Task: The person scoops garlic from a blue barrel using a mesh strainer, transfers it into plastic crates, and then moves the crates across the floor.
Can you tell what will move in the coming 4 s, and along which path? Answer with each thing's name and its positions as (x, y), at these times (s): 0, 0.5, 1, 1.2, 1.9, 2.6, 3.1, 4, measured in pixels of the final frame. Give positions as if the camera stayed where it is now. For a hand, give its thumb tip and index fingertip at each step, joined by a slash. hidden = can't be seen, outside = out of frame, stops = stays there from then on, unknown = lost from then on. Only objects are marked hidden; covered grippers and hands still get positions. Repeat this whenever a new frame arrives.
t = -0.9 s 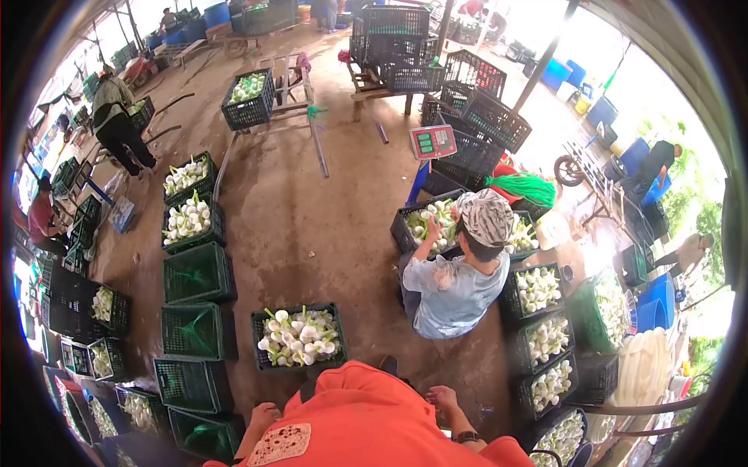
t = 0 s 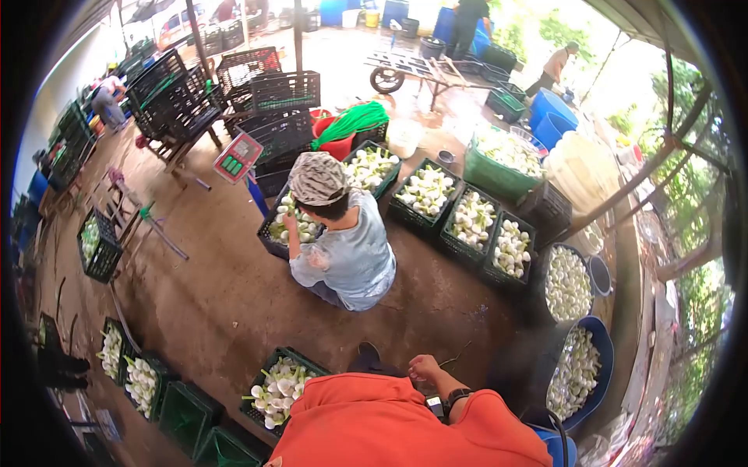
left hand: (289, 433)/(288, 431) (286, 433)/(285, 431) (306, 449)/(302, 448) (306, 454)/(302, 450) (300, 455)/(297, 452) (310, 458)/(304, 454) stops
right hand: (413, 366)/(408, 363) (413, 365)/(408, 361) (402, 359)/(398, 357) (398, 355)/(394, 352) (399, 353)/(395, 352) (396, 349)/(392, 349) (398, 353)/(392, 351) (399, 355)/(393, 352)

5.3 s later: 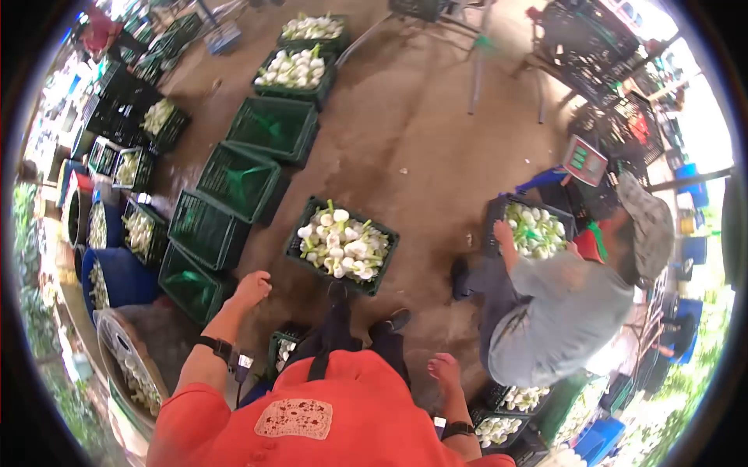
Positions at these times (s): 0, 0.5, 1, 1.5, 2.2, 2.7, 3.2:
large white garlic bulb with green stem: (340, 216) (340, 216) (340, 216) (340, 216) (323, 220) (325, 214) hidden
white garlic bulb with green stem: (305, 232) (305, 232) (305, 232) (305, 232) (305, 232) (305, 232) (313, 217)
left hand: (270, 288)/(269, 279) (340, 268)/(340, 247) (379, 256)/(379, 241) (303, 260)/(304, 251) (328, 221)/(323, 213) (332, 213)/(327, 203) (320, 215)/(316, 204)
right hand: (432, 362)/(433, 356) (380, 315)/(381, 309) (395, 331)/(396, 325) (392, 322)/(392, 318) (392, 324)/(393, 321) (395, 322)/(396, 319) (396, 311)/(398, 309)

